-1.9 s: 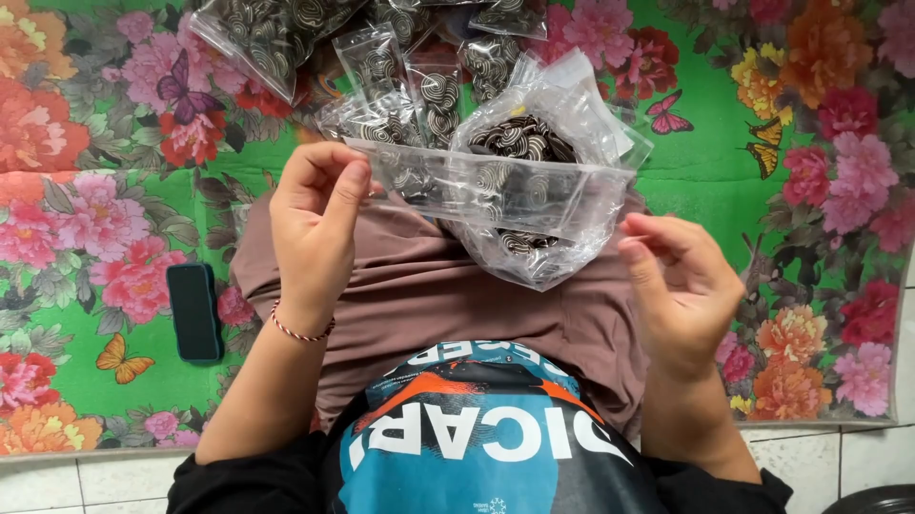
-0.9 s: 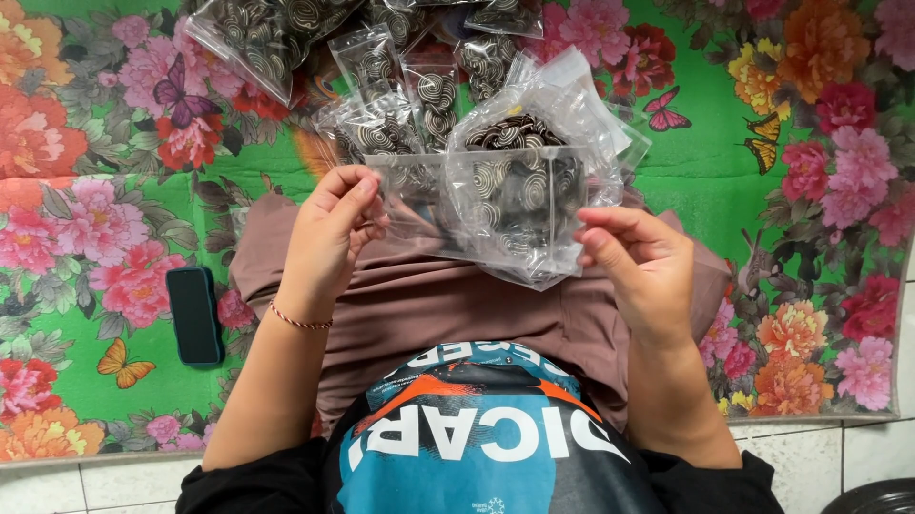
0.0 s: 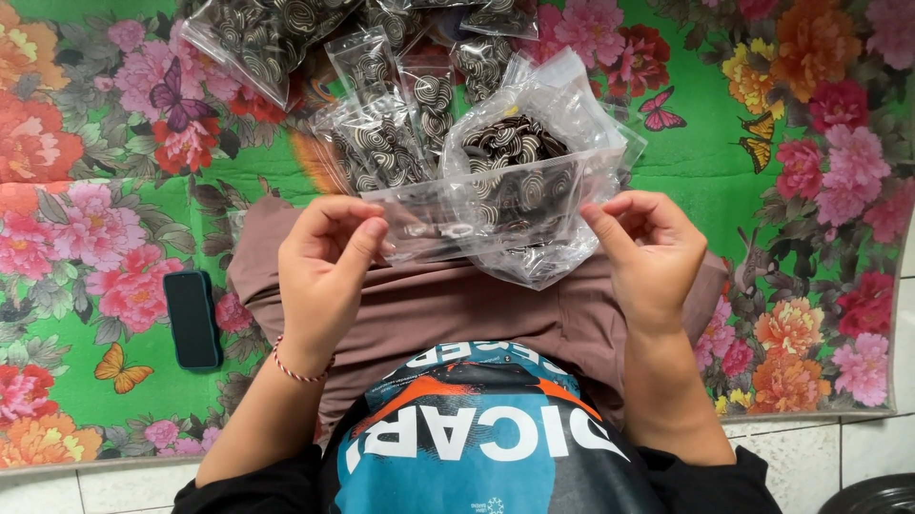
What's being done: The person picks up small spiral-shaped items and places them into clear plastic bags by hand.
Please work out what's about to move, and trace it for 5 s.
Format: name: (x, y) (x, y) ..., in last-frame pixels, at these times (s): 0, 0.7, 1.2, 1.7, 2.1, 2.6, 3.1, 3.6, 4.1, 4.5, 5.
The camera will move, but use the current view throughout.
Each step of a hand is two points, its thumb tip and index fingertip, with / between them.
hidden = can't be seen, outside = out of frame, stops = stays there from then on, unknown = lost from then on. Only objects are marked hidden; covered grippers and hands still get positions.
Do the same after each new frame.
small clear zip bag: (489, 208) (495, 218) (499, 225) (476, 224) (435, 220) (473, 164) (441, 276) (491, 303) (541, 372) (557, 398) (510, 364)
left hand: (377, 222)/(374, 211) (384, 234)/(380, 223) (386, 225)/(382, 214) (363, 204)/(353, 191) (524, 285)/(532, 216) (537, 273)/(522, 217) (512, 263)/(510, 242) (499, 301)/(521, 280) (551, 345)/(563, 290) (538, 343)/(552, 332) (518, 301)/(524, 281)
right hand: (583, 204)/(606, 206) (595, 216)/(594, 211) (580, 248)/(573, 210) (552, 293)/(549, 219) (527, 330)/(526, 237) (568, 288)/(548, 223) (537, 291)/(531, 267) (546, 305)/(536, 286) (580, 291)/(550, 321) (587, 329)/(578, 332) (579, 305)/(578, 307)

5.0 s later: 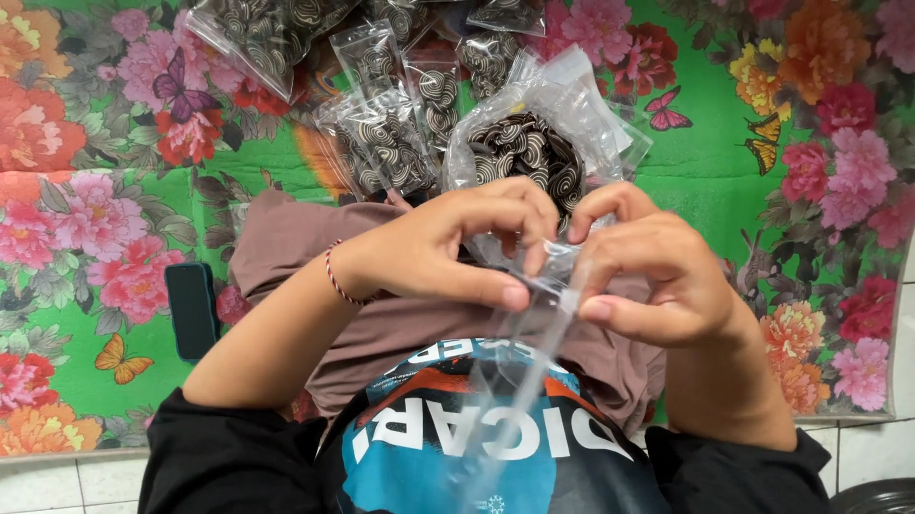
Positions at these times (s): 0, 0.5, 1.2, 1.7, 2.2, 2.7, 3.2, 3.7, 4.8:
small clear zip bag: (515, 364) (462, 333) (407, 287) (430, 292) (428, 268) (415, 238) (419, 238) (405, 249) (427, 245)
dark spiral chip: hidden hidden hidden hidden (541, 172) (544, 234) hidden hidden hidden
left hand: (525, 301)/(530, 281) (501, 372)/(544, 252) (433, 339)/(430, 235) (474, 325)/(465, 253) (478, 305)/(457, 212) (483, 277)/(446, 181) (490, 288)/(448, 189) (462, 288)/(388, 193) (473, 294)/(418, 190)
right hand: (586, 305)/(583, 307) (537, 339)/(534, 327) (569, 181)/(549, 157) (537, 176)/(554, 162) (584, 170)/(573, 164) (609, 238)/(598, 235) (627, 198)/(622, 177) (551, 157)/(532, 128) (534, 132)/(521, 113)

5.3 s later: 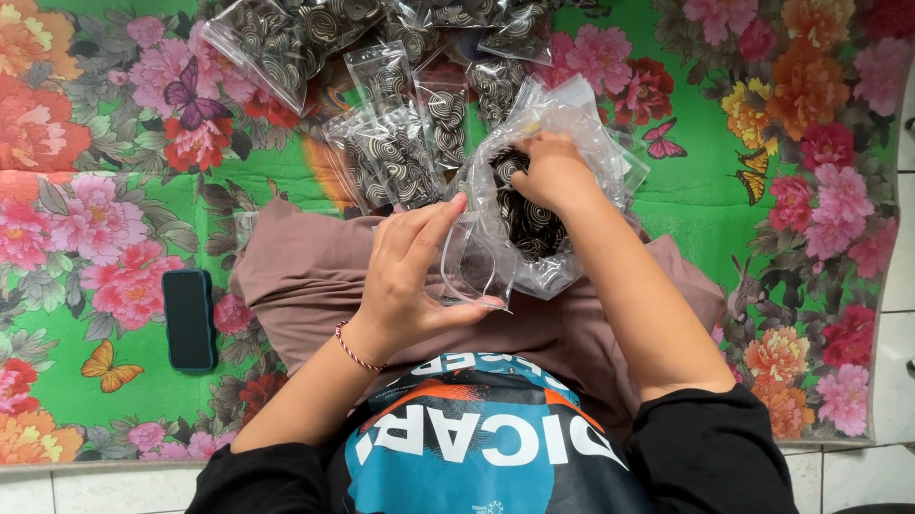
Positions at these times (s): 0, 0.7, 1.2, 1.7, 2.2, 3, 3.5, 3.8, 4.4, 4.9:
small clear zip bag: (460, 257) (463, 261) (465, 260) (458, 249) (459, 252) (450, 243) (465, 245) (449, 256) (487, 178) (494, 175)
dark spiral chips: hidden hidden hidden (559, 179) (522, 255) hidden hidden (438, 244) hidden hidden
dark spiral chips: hidden hidden hidden hidden hidden hidden hidden hidden (562, 158) (591, 178)
left hand: (500, 307)/(458, 204) (502, 312)/(468, 210) (505, 310)/(469, 210) (510, 298)/(471, 190) (515, 295)/(481, 201) (496, 284)/(448, 198) (508, 291)/(464, 194) (512, 309)/(438, 177) (550, 235)/(527, 119) (543, 238)/(554, 113)
right hand: (517, 174)/(515, 138) (549, 179)/(531, 172) (549, 180)/(536, 176) (559, 179)/(554, 163) (529, 250)/(524, 227) (567, 179)/(526, 142) (562, 194)/(549, 179) (554, 195)/(543, 182) (568, 169)/(566, 163) (618, 185)/(602, 169)

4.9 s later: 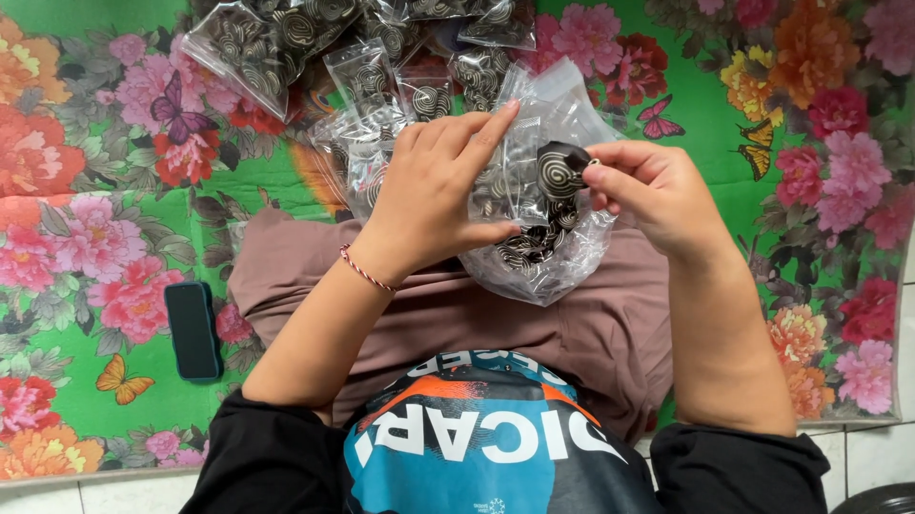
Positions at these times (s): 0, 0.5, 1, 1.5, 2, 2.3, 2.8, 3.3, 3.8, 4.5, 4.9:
small clear zip bag: (457, 174) (457, 183) (458, 182) (461, 186) (339, 175) (414, 202) (444, 210) (428, 225) (442, 249) (467, 272) (474, 276)
dark spiral chips: hidden hidden hidden hidden (409, 225) (427, 275) (463, 279) (445, 290) (431, 304) (425, 313) (425, 309)
dark spiral chips: (562, 170) (516, 182) (514, 191) (502, 190) (369, 200) (419, 228) (447, 234) (429, 245) (433, 262) (448, 284) (450, 290)
dark spiral chips: hidden hidden hidden hidden hidden hidden hidden hidden (548, 167) (540, 206) (504, 245)
left hand: (516, 235)/(511, 106) (520, 236)/(500, 109) (512, 229)/(495, 114) (529, 220)/(487, 121) (317, 204)/(317, 92) (339, 176)/(468, 120) (357, 175)/(489, 122) (347, 183)/(466, 139) (388, 179)/(508, 187) (470, 242)/(536, 231) (484, 265)/(540, 234)
right hand: (590, 175)/(574, 160) (531, 192)/(542, 174) (540, 173)/(543, 177) (551, 162)/(537, 155) (534, 186)/(513, 156) (523, 189)/(514, 159) (515, 171)/(526, 165) (512, 175)/(515, 175) (531, 182)/(540, 164) (540, 205)/(554, 177) (546, 252)/(509, 235)

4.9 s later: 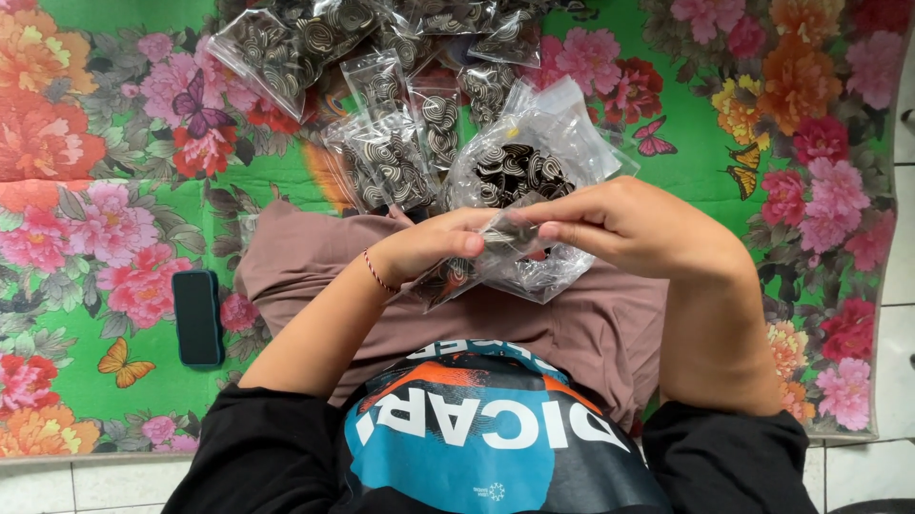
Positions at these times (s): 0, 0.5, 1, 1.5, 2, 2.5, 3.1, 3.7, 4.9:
small clear zip bag: (479, 257) (490, 236) (508, 187) (509, 202) (504, 218) (505, 216) (504, 229) (498, 232) (492, 235)
dark spiral chips: (433, 287) (439, 241) (444, 197) (452, 217) (446, 229) (448, 230) (432, 228) stops
dark spiral chips: (456, 271) (472, 230) (488, 190) (489, 212) (483, 228) (488, 231) hidden hidden hidden
dark spiral chips: (508, 228) (497, 250) (524, 197) (524, 221) (516, 229) (515, 218) (503, 224) (494, 223) (492, 228)
left hand: (488, 248)/(539, 226) (454, 179)/(543, 212) (456, 214)/(466, 199) (452, 189)/(459, 183) (452, 199)/(450, 192) (446, 203)/(442, 195) (462, 243)/(454, 199) (461, 241)/(446, 185) (462, 232)/(434, 201)
right hand: (544, 235)/(512, 220) (547, 209)/(535, 214) (578, 208)/(564, 202) (561, 247)/(546, 221) (550, 271)/(545, 257) (550, 242)/(558, 210) (539, 275)/(535, 226) (534, 297)/(527, 233) (536, 275)/(525, 237)

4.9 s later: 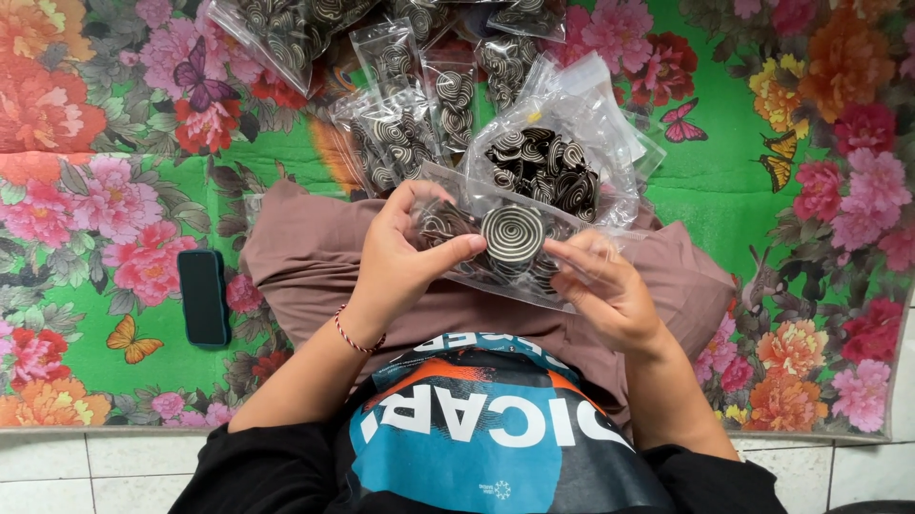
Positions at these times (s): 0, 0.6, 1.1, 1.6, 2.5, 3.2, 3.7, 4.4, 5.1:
small clear zip bag: (512, 240) (518, 239) (526, 247) (532, 274) (420, 207) (421, 219) (426, 223) (423, 229) (488, 291)
dark spiral chips: (440, 228) (443, 230) hidden hidden (436, 276) (432, 282) (429, 282) (427, 284) hidden
dark spiral chips: (512, 233) (504, 223) (494, 231) (495, 286) (410, 243) (407, 256) (408, 260) (407, 267) (449, 314)
dark spiral chips: hidden hidden hidden hidden hidden hidden hidden (514, 169) (570, 233)
left hand: (480, 238)/(450, 202) (478, 243)/(450, 184) (455, 236)/(445, 178) (521, 286)/(531, 266) (376, 185)/(436, 155) (341, 178)/(466, 178) (345, 183)/(470, 184) (342, 188)/(469, 189) (462, 293)/(542, 274)
right hand: (556, 282)/(547, 242) (565, 270)/(545, 230) (589, 268)/(542, 226) (553, 292)/(575, 283) (559, 171)/(532, 164) (507, 162)/(505, 137) (497, 160)/(501, 137) (509, 174)/(501, 160) (567, 253)/(556, 231)

